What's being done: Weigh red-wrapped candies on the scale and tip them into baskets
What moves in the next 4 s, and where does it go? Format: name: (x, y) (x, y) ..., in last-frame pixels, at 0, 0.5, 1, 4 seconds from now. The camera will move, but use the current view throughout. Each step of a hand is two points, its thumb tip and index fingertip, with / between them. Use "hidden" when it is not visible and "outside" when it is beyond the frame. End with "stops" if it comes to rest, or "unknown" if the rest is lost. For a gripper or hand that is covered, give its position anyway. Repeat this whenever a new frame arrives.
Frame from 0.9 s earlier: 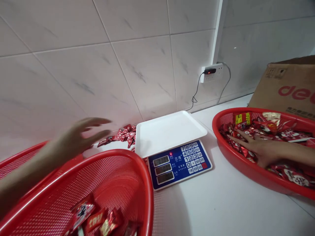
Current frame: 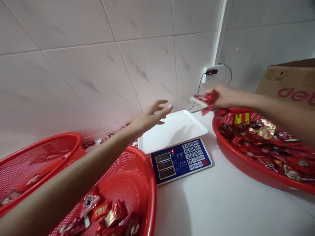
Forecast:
bunch of red-wrapped candies: (207, 101) (169, 127) (171, 126) (171, 126)
left hand: (173, 108)/(170, 105) (165, 116)/(162, 117) (194, 91)/(194, 91) (143, 135)/(146, 127)
right hand: (207, 110)/(203, 108) (171, 114)/(170, 108) (178, 105)/(177, 102) unknown

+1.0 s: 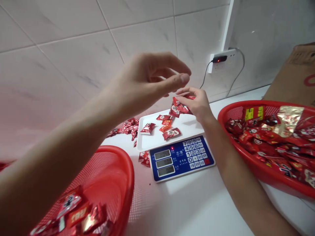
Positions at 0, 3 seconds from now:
left hand: (190, 80)/(191, 80) (130, 135)/(136, 125)

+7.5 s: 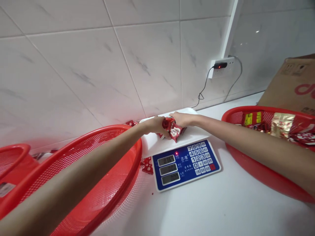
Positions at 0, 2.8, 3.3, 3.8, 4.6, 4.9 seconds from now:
bunch of red-wrapped candies: hidden (174, 128) (169, 134) stops
small clump of dark red candies: hidden hidden hidden hidden (156, 112) (147, 107)
red and white wrapped candy: hidden hidden hidden hidden (180, 113) (196, 98)
left hand: (169, 140)/(169, 129) (140, 146)/(135, 136) (146, 218)/(154, 205) outside/(181, 222) (162, 120)/(159, 115) (158, 113)/(154, 109)

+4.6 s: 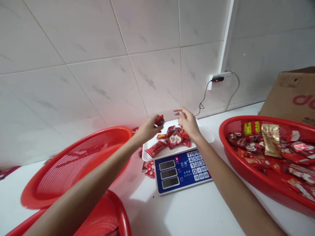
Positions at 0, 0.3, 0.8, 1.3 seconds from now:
small clump of dark red candies: (159, 121) (151, 116) (150, 121) (149, 120)
red and white wrapped candy: (181, 122) (194, 108) (189, 111) hidden
left hand: (164, 127)/(162, 123) (160, 121)/(157, 118) (159, 127)/(157, 124) (159, 127)/(157, 123)
right hand: (179, 111)/(172, 111) (197, 98)/(189, 95) (191, 100)/(182, 99) (179, 108)/(177, 97)

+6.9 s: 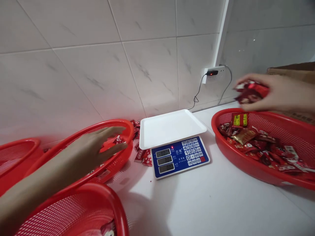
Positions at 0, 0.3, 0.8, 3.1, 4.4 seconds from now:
bunch of red and gold wrapped candies: (251, 92) (168, 119) (167, 124) (171, 125) (171, 125)
left hand: (122, 144)/(125, 134) (159, 127)/(158, 120) (163, 121)/(164, 118) (169, 119)/(169, 117) (162, 110)/(162, 110)
right hand: (235, 107)/(228, 92) (168, 129)/(162, 117) (166, 112)/(165, 107) (232, 76)/(223, 58) (187, 93)/(186, 85)

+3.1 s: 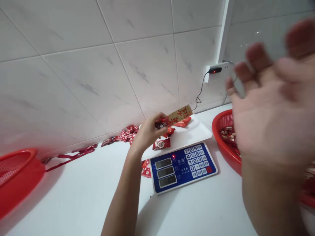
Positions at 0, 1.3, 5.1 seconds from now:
bunch of red and gold wrapped candies: (171, 130) (171, 130) (163, 130)
left hand: (168, 126)/(169, 124) (160, 117)/(160, 117) (161, 145)/(165, 119)
right hand: (249, 73)/(235, 49) (188, 96)/(186, 87) (169, 139)/(163, 126)

